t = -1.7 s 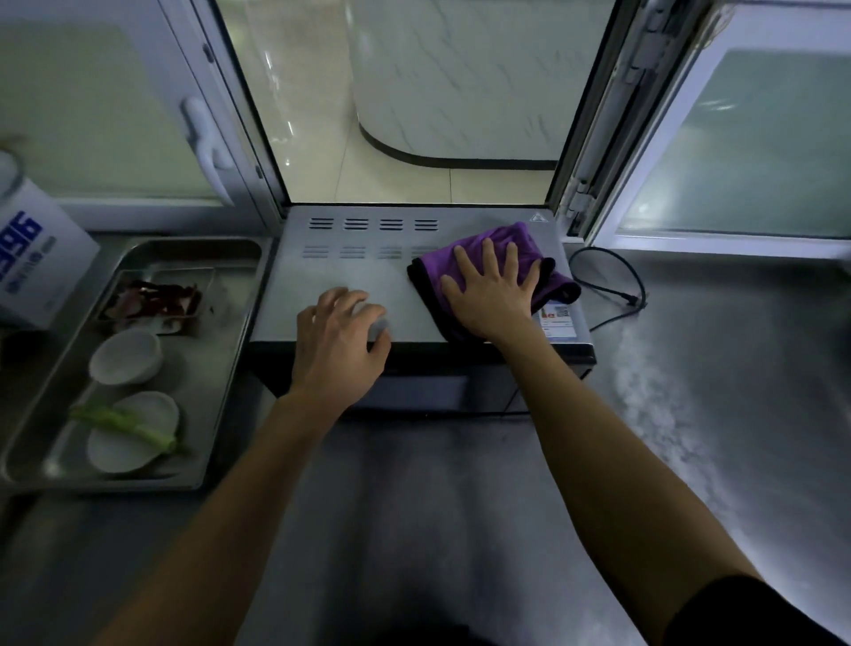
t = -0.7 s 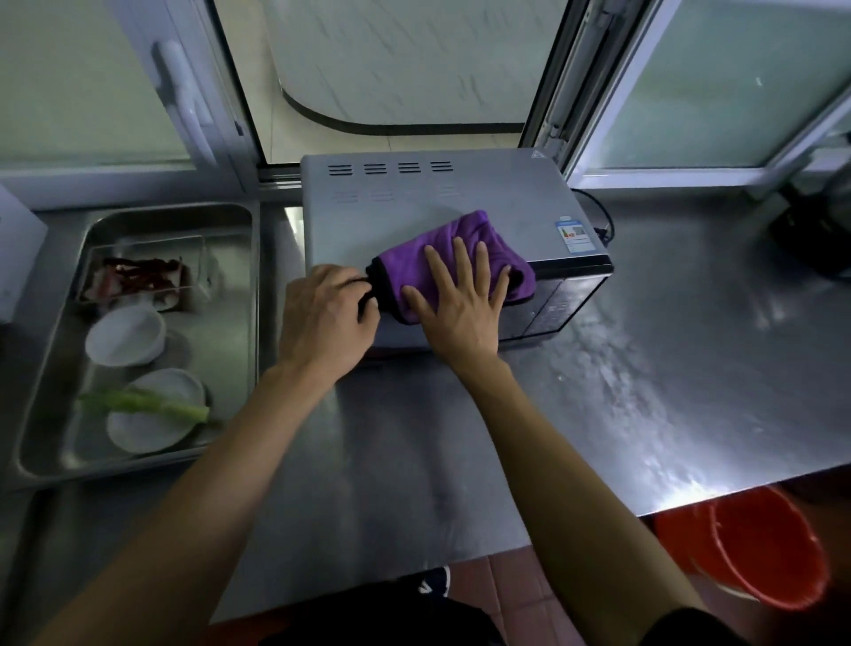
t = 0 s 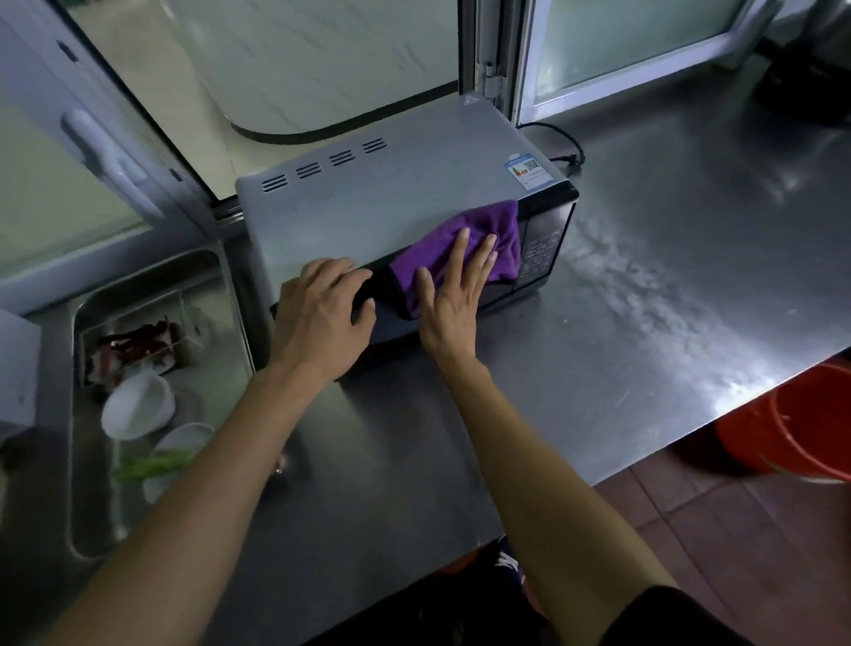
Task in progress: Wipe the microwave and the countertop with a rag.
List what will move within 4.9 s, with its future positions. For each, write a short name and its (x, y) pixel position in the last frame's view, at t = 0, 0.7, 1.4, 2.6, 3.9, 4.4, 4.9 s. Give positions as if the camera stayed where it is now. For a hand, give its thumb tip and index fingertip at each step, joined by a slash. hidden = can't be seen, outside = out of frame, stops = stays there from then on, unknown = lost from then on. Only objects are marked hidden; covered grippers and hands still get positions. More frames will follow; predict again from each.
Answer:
purple rag with black trim: (459, 256) (441, 282) (550, 219) (324, 325) (548, 240) (490, 279) (350, 354)
left hand: (365, 301)/(360, 274) (393, 264)/(401, 246) (486, 219)/(481, 213) (274, 274)/(306, 276) (517, 209)/(515, 206) (469, 233)/(473, 223) (324, 301)/(341, 277)
right hand: (422, 268)/(467, 236) (398, 289)/(443, 273) (535, 205)/(575, 197) (276, 323)/(340, 314) (544, 224)/(575, 223) (473, 269)/(505, 269) (322, 343)/(365, 338)

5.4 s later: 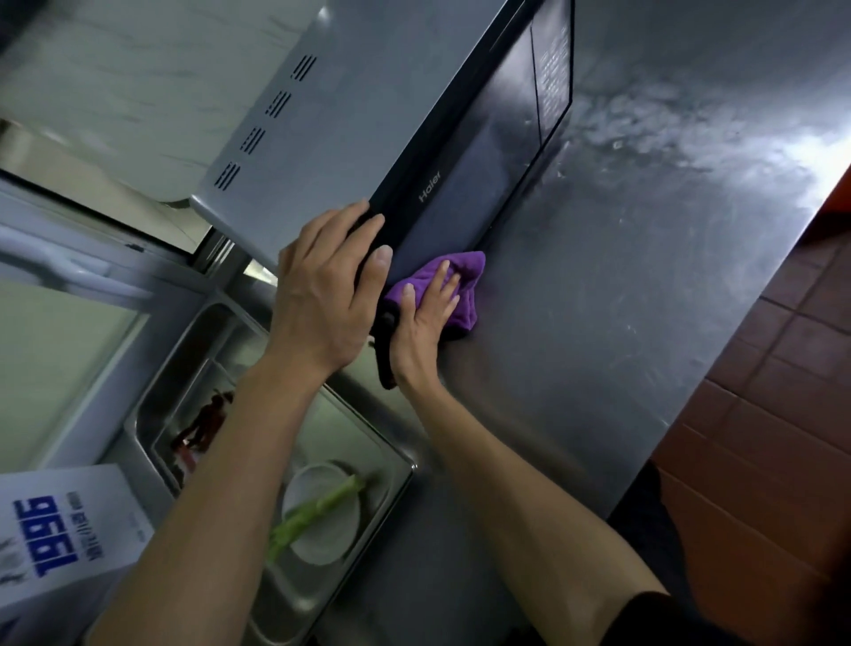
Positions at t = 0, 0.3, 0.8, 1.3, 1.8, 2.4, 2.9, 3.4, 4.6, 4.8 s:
purple rag with black trim: (432, 293) (482, 213) (561, 84) (556, 91) (490, 157) (570, 272) (542, 297) (519, 301) (494, 294) (522, 253)
left hand: (376, 243)/(372, 213) (432, 166)/(423, 143) (526, 14)/(508, 11) (535, 48)/(518, 46) (456, 267)/(438, 243) (542, 294)/(532, 277) (493, 326)/(475, 311) (544, 331)/(512, 314) (508, 320)/(475, 298) (538, 275)/(501, 259)
right hand: (407, 284)/(444, 264) (459, 203)/(493, 184) (544, 70)/(572, 54) (537, 85)/(562, 62) (482, 166)/(497, 115) (564, 257)/(576, 206) (564, 295)/(546, 275) (542, 303)/(516, 280) (511, 290)/(486, 268) (538, 251)/(513, 229)

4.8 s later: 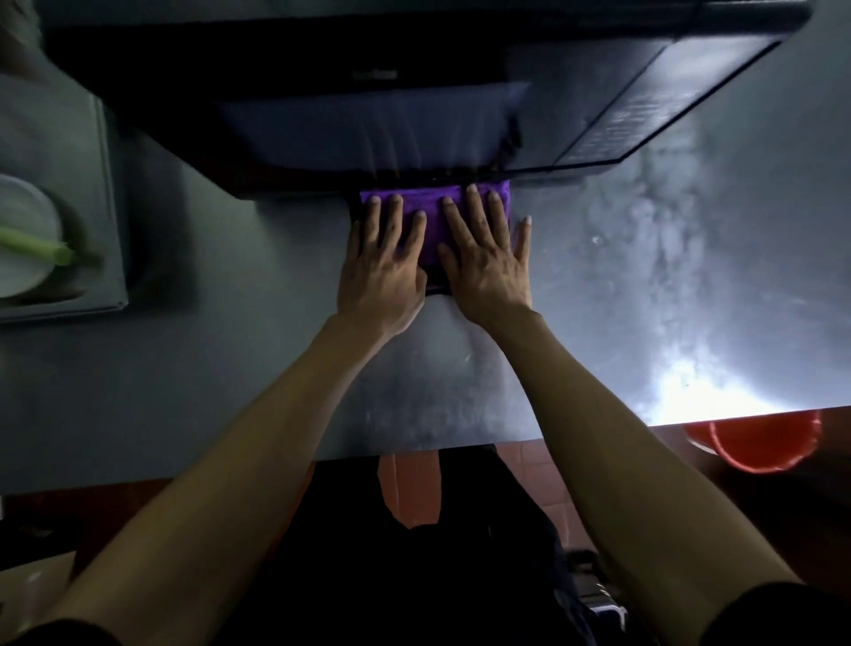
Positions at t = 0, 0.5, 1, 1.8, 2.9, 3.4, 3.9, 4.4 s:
purple rag with black trim: (432, 232) (556, 216) (601, 250) (413, 277) (380, 357) (494, 352) (531, 268) (556, 218)
left hand: (416, 267)/(414, 215) (536, 253)/(537, 199) (581, 292)/(589, 233) (396, 318)/(392, 272) (372, 403)/(362, 353) (479, 391)/(476, 339) (516, 306)/(518, 253) (536, 261)/(534, 215)
right hand: (445, 246)/(454, 202) (568, 233)/(578, 191) (609, 274)/(620, 232) (422, 299)/(428, 252) (400, 383)/(401, 332) (514, 376)/(519, 329) (550, 297)/(559, 250) (574, 250)/(578, 205)

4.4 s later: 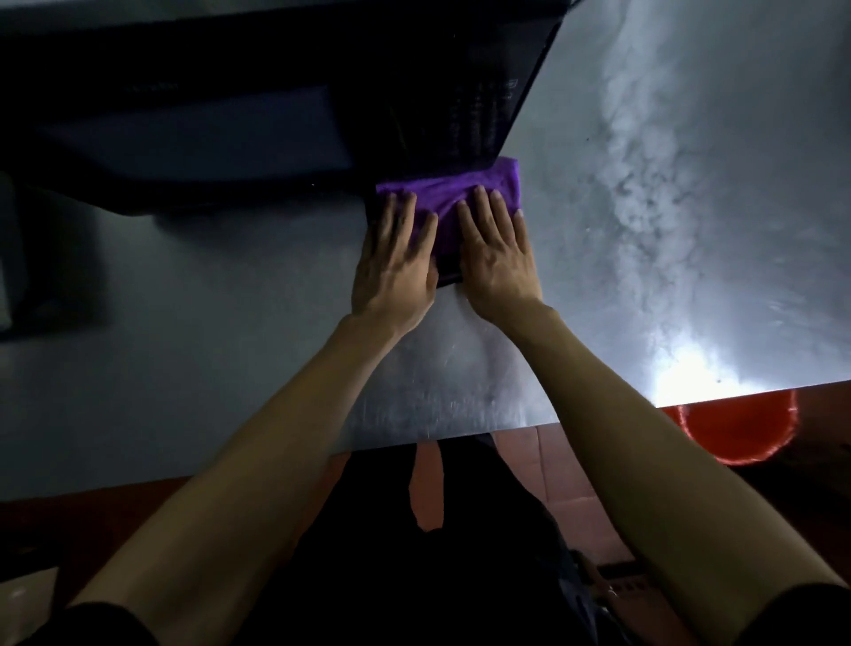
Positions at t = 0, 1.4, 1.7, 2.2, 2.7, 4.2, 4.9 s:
purple rag with black trim: (445, 216) (395, 219) (335, 228) (233, 240) (209, 275) (442, 391) (661, 437)
left hand: (428, 260)/(424, 215) (376, 259)/(368, 206) (315, 269)/(306, 218) (211, 288)/(198, 238) (190, 334)/(180, 284) (415, 431)/(413, 380) (644, 450)/(658, 432)
right hand: (465, 247)/(468, 202) (405, 255)/(403, 205) (341, 261)/(339, 214) (235, 279)/(230, 230) (218, 330)/(221, 282) (464, 434)/(471, 395) (712, 477)/(718, 457)

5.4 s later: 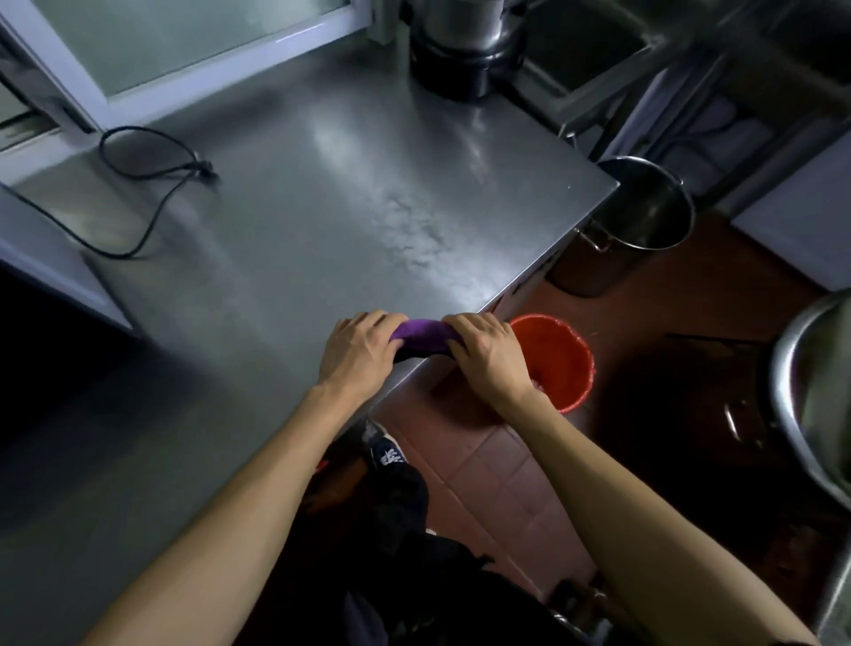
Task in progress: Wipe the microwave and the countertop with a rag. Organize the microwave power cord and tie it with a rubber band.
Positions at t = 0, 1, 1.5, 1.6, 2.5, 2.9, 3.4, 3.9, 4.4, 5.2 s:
purple rag with black trim: (424, 337) (505, 218) (496, 216) (496, 217) (505, 203) stops
black power cord with plug: (153, 200) (153, 200) (153, 200) (153, 200) (153, 200) (153, 200) (153, 200) (153, 200) (153, 200) (193, 227)
left hand: (397, 340)/(401, 320) (493, 197)/(496, 187) (486, 219)/(488, 201) (488, 219)/(489, 201) (426, 192)/(411, 181) (314, 237)/(290, 224) (192, 303)/(167, 289) (197, 268)/(180, 255) (188, 218)/(169, 209) (162, 213)/(161, 210)
right hand: (454, 342)/(449, 323) (536, 195)/(527, 186) (522, 210)/(509, 193) (521, 212)/(508, 194) (456, 184)/(447, 172) (356, 211)/(339, 194) (253, 263)/(241, 243) (260, 235)/(250, 218) (251, 199)/(237, 184) (205, 197)/(184, 190)

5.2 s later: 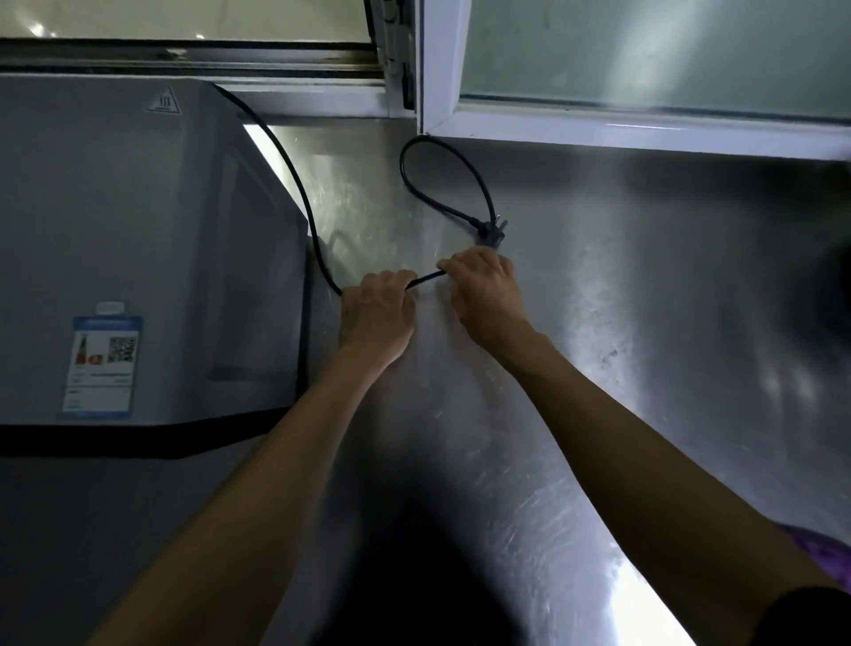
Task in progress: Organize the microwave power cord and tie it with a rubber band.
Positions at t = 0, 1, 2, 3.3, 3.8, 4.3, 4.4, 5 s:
black power cord with plug: (425, 277) (471, 301) (353, 32) (82, 11) (196, 71) (220, 112) (209, 120) (192, 198)
left hand: (408, 290)/(410, 274) (436, 341)/(441, 324) outside/(83, 58) unknown
right hand: (465, 293)/(450, 267) (545, 332)/(530, 315) (460, 214)/(473, 101) (234, 171)/(240, 153) (321, 131)/(324, 108) (328, 120)/(312, 105) (314, 133)/(301, 118) (269, 223)/(241, 172)

